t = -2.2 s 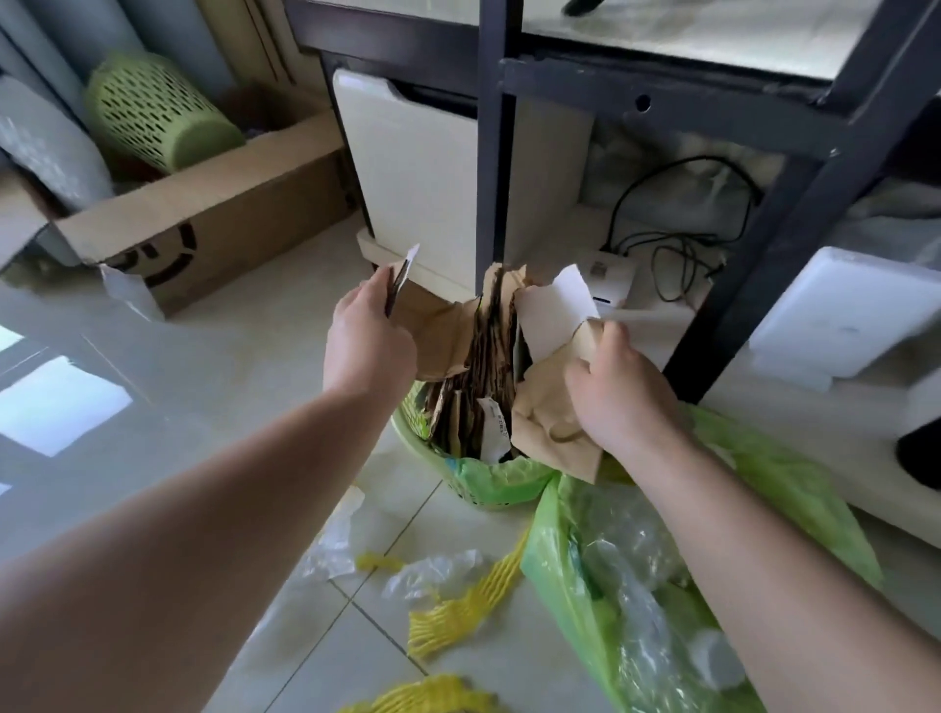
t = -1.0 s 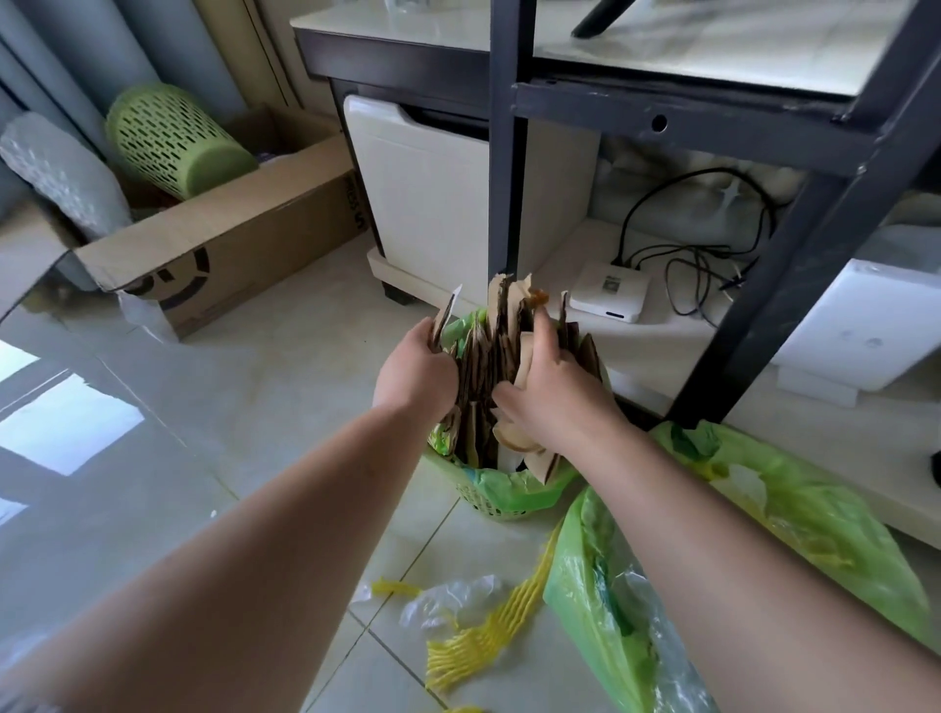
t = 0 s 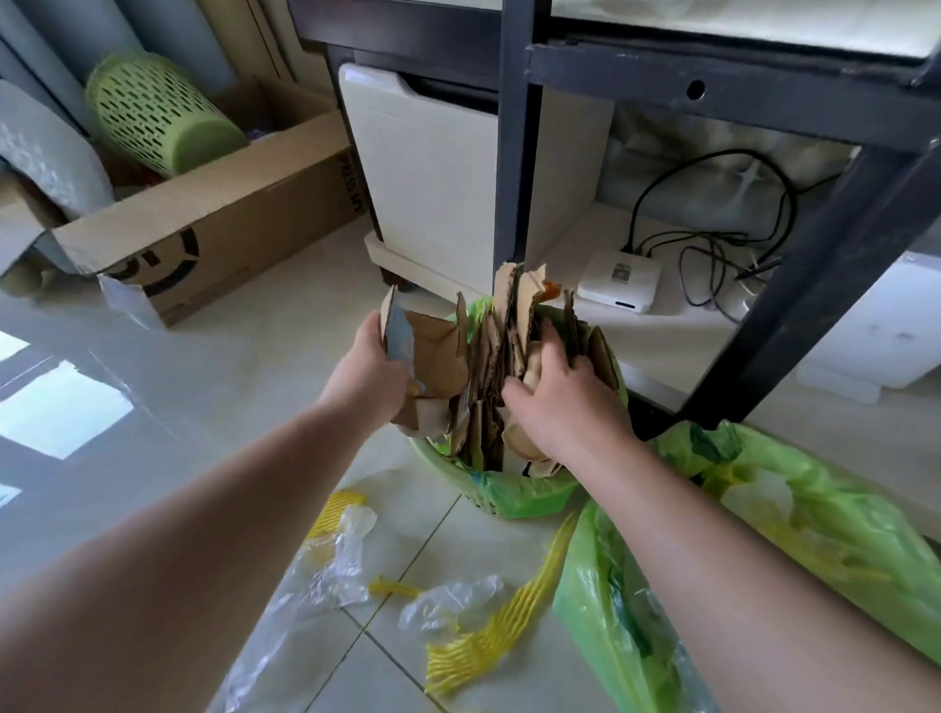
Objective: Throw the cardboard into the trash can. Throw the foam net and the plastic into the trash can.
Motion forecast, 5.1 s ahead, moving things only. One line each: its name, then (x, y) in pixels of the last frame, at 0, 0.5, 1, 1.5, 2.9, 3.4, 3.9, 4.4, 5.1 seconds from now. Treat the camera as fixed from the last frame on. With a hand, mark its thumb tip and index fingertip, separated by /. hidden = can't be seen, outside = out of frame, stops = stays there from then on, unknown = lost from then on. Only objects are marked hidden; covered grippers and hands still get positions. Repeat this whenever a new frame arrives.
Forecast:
folded brown cardboard piece: (423, 360) (468, 345) (473, 329) (445, 359) hidden hidden hidden hidden hidden
yellow foam net: outside outside outside outside (423, 659) outside outside outside outside
small clear plastic scrap: (450, 603) (450, 603) (450, 603) (450, 603) hidden outside outside outside outside
left hand: (400, 366)/(405, 322) (454, 380)/(483, 301) (445, 362)/(451, 328) (492, 322)/(443, 297) outside outside outside outside outside
right hand: (512, 368)/(545, 316) (504, 369)/(543, 318) (510, 371)/(551, 320) (501, 380)/(541, 314) (454, 681)/(431, 635) outside outside outside outside

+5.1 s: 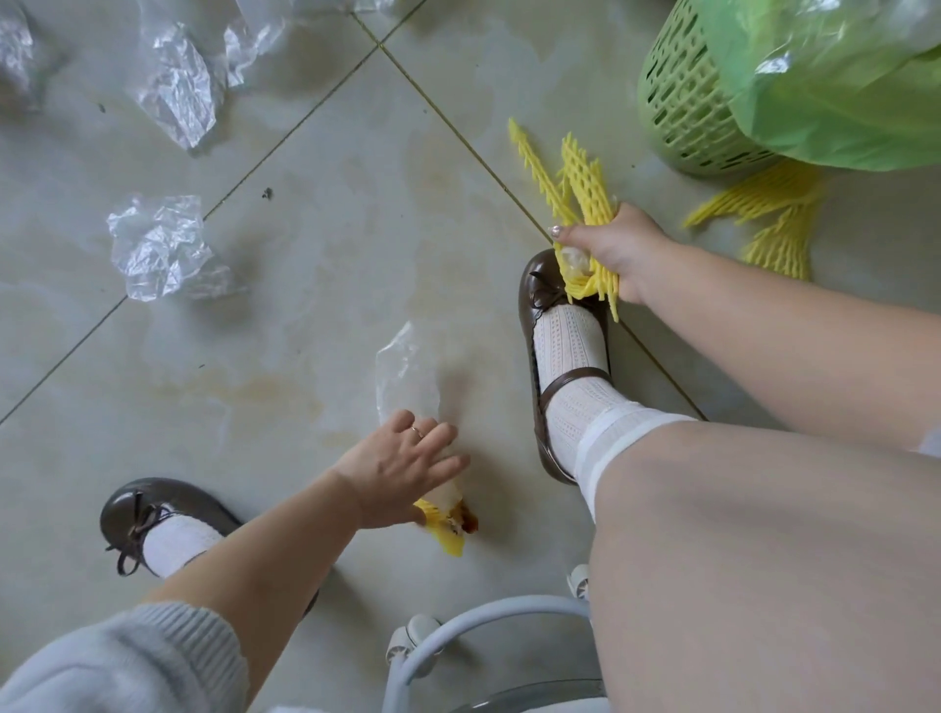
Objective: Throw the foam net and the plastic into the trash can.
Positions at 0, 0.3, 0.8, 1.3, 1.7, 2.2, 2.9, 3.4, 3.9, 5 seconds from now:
yellow foam net: (584, 221) (561, 228) (586, 169) hidden outside outside hidden hidden hidden hidden
clear wrapper with yellow foam scrap: (423, 456) (441, 462) (476, 238) hidden outside outside hidden hidden hidden hidden
small clear plastic scrap: (573, 260) (570, 269) (561, 239) outside hidden hidden hidden hidden hidden hidden
large clear plastic with yellow foam piece: outside outside outside outside outside outside outside outside (311, 4) (236, 128)
crinkled clear plastic piece: (179, 85) (179, 85) (179, 85) (179, 85) (179, 85) (179, 85) (179, 85) (179, 85) outside outside
left hand: (404, 539)/(436, 461) (410, 500)/(433, 492) (463, 232)/(483, 241) unknown
right hand: (542, 228)/(570, 218) (539, 241)/(551, 227) (586, 97)/(545, 142) unknown

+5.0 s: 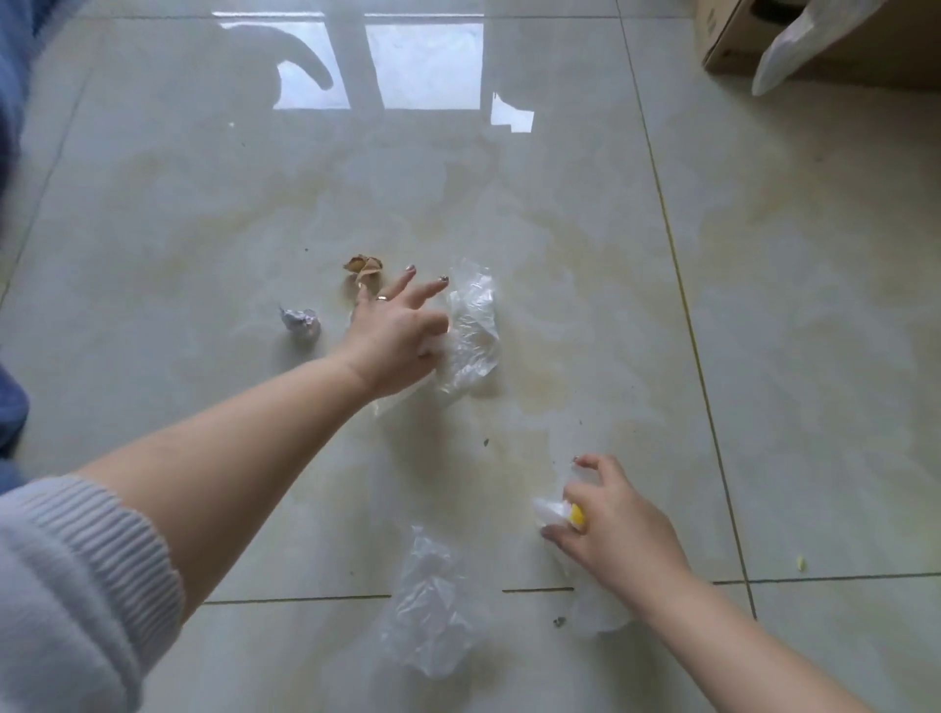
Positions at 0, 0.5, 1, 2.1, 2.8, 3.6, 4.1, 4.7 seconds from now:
large clear plastic with yellow foam piece: (576, 544) (576, 549) (570, 592) (705, 623) hidden outside outside hidden
crinkled clear plastic piece: (404, 382) (408, 433) (383, 511) (432, 692) hidden hidden hidden hidden
clear plastic with brown tape: (459, 331) (463, 352) (431, 463) (534, 621) hidden outside outside outside
crumpled clear plastic bag: (429, 606) (429, 606) (429, 606) outside hidden hidden hidden hidden
left hand: (435, 350)/(432, 345) (446, 373)/(451, 359) (412, 434)/(432, 414) (551, 613)/(495, 613) unknown
right hand: (542, 520)/(570, 513) (571, 511)/(586, 515) (535, 570)/(561, 485) (681, 549)/(716, 576) unknown

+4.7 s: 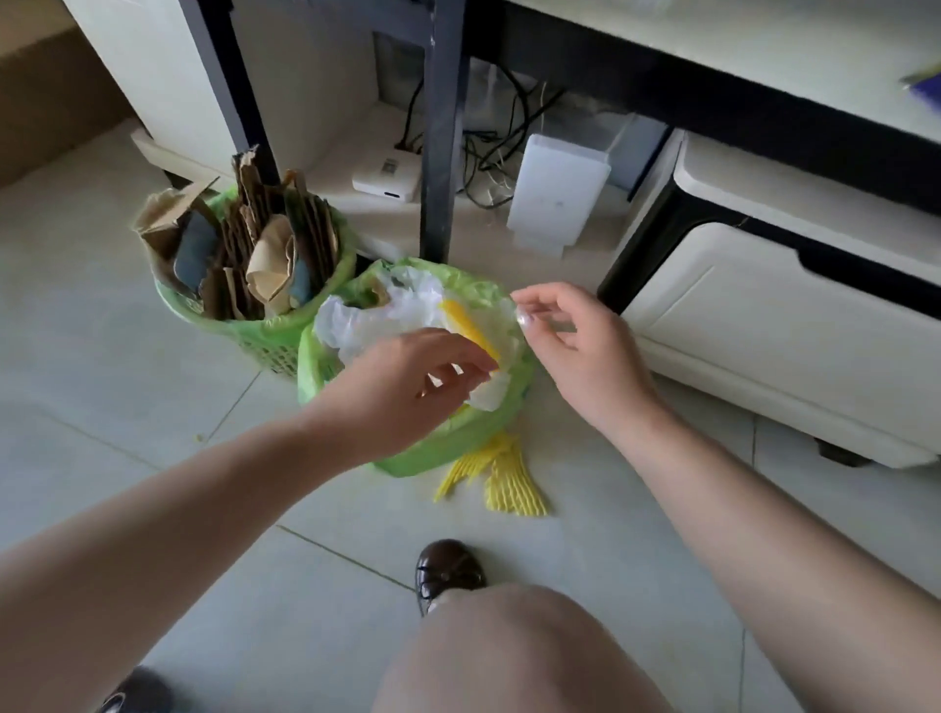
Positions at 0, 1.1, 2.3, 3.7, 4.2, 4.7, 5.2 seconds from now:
long torn yellow foam net: (500, 475) (506, 495) outside outside (132, 517) (448, 346) (400, 379)
left hand: (474, 374)/(496, 369) (459, 483)/(475, 459) outside outside outside (334, 308)/(364, 287) (382, 378)/(418, 326)
right hand: (523, 318)/(510, 300) (541, 514)/(528, 490) outside outside (42, 511)/(14, 525) (417, 328)/(413, 318) (429, 383)/(428, 338)

